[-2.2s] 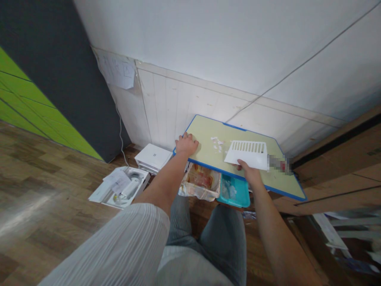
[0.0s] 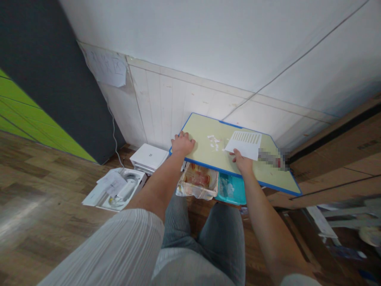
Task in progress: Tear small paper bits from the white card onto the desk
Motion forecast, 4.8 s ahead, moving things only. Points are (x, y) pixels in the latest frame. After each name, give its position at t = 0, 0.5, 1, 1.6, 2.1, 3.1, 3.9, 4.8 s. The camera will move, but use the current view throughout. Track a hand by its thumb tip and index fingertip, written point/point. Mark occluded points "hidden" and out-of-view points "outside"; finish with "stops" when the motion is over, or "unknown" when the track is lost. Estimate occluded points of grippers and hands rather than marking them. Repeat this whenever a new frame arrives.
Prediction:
white slotted plastic card: (244, 145) (246, 144) (248, 147) (255, 147) (257, 149) (241, 143) (241, 146) (259, 159)
right hand: (233, 146)/(232, 154) (234, 146)/(233, 153) (237, 150)/(238, 153) (242, 148)/(240, 151) (246, 151)/(243, 155) (231, 146)/(233, 154) (229, 149)/(232, 158) (250, 165)/(254, 168)

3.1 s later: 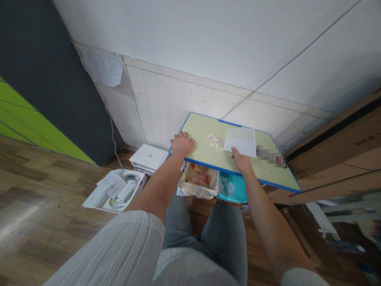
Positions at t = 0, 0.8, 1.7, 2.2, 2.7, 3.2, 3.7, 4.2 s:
white slotted plastic card: (240, 141) (241, 144) (259, 158) (261, 157) (259, 158) (257, 162) (256, 162) (257, 158)
right hand: (231, 144)/(233, 153) (229, 148)/(232, 157) (250, 163)/(254, 166) (253, 162)/(256, 165) (251, 163)/(252, 166) (243, 160)/(246, 158) (241, 161)/(246, 159) (243, 158)/(241, 161)

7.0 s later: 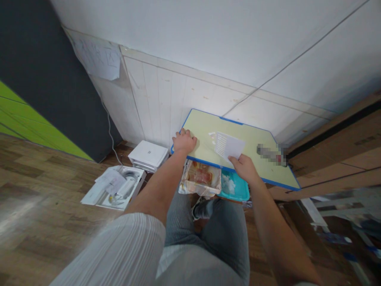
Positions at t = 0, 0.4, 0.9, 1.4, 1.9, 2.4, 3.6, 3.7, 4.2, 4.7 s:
white slotted plastic card: (229, 147) (222, 153) (237, 153) (228, 155) (257, 150) (244, 119) (247, 126) (247, 127) (239, 130) (230, 139)
left hand: (194, 137)/(189, 133) (194, 137)/(189, 133) (193, 137)/(189, 133) (192, 137)/(188, 133) (190, 138)/(185, 133) (200, 121)/(199, 119) (205, 123)/(205, 121) stops
right hand: (229, 157)/(227, 160) (224, 161)/(222, 163) (232, 163)/(229, 167) (222, 165)/(219, 168) (238, 155)/(237, 163) (229, 125)/(231, 133) (234, 136)/(239, 144) (233, 137)/(239, 145) (228, 140)/(234, 149) (220, 152)/(225, 158)

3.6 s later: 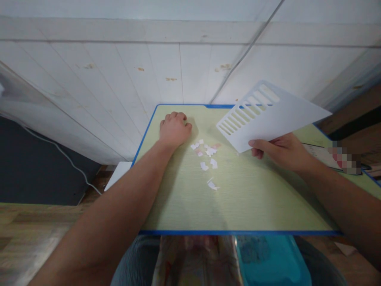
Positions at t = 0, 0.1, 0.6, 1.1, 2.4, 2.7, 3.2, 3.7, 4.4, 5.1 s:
white slotted plastic card: (267, 116) (266, 119) (254, 131) (239, 162) (250, 137) (258, 129) (254, 136) (241, 178) (255, 129) (257, 136)
left hand: (186, 124)/(186, 120) (185, 124)/(187, 120) (187, 125)/(189, 119) (187, 124)/(189, 121) (189, 124)/(191, 117) (194, 124)/(192, 118) (190, 124)/(192, 118) stops
right hand: (242, 143)/(255, 155) (242, 146)/(256, 156) (235, 162)/(251, 174) (227, 204)/(242, 218) (229, 171)/(234, 186) (235, 164)/(242, 176) (241, 169)/(259, 180) (256, 205)/(272, 215) (253, 156)/(265, 162) (258, 155)/(268, 158)

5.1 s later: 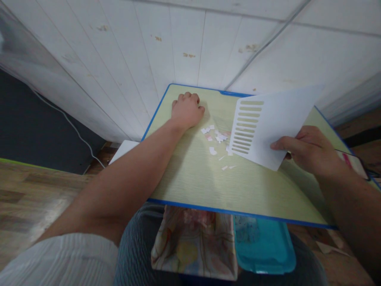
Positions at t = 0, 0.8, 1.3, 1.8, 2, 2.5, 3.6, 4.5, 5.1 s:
white slotted plastic card: (271, 127) (268, 126) (257, 147) (252, 169) (269, 124) (280, 106) (270, 119) (275, 117) (282, 113)
right hand: (268, 146)/(278, 150) (249, 156)/(259, 158) (256, 178)/(258, 174) (266, 196)/(258, 191) (256, 160)/(262, 165) (242, 133)/(249, 149) (248, 143)/(259, 154) (248, 144)/(264, 154) (256, 141)/(268, 149)

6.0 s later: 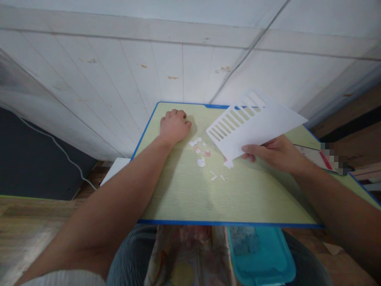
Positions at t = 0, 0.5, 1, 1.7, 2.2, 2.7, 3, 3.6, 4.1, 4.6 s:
white slotted plastic card: (255, 125) (266, 114) (253, 127) (256, 123) (268, 113) (257, 135) (294, 158) (282, 166) (289, 146) (249, 131)
left hand: (186, 122)/(187, 118) (186, 122)/(186, 118) (186, 123)/(186, 118) (186, 122)/(185, 118) (184, 123)/(186, 119) (179, 137)/(179, 129) (165, 166)/(165, 156) (165, 165)/(165, 156) (173, 163)/(173, 148) (173, 162)/(173, 149)
right hand: (235, 150)/(248, 158) (239, 143)/(250, 153) (233, 151)/(246, 162) (234, 149)/(246, 160) (238, 147)/(247, 155) (242, 155)/(243, 162) (265, 174)/(270, 184) (273, 178)/(278, 184) (257, 156)/(259, 156) (233, 141)/(236, 138)

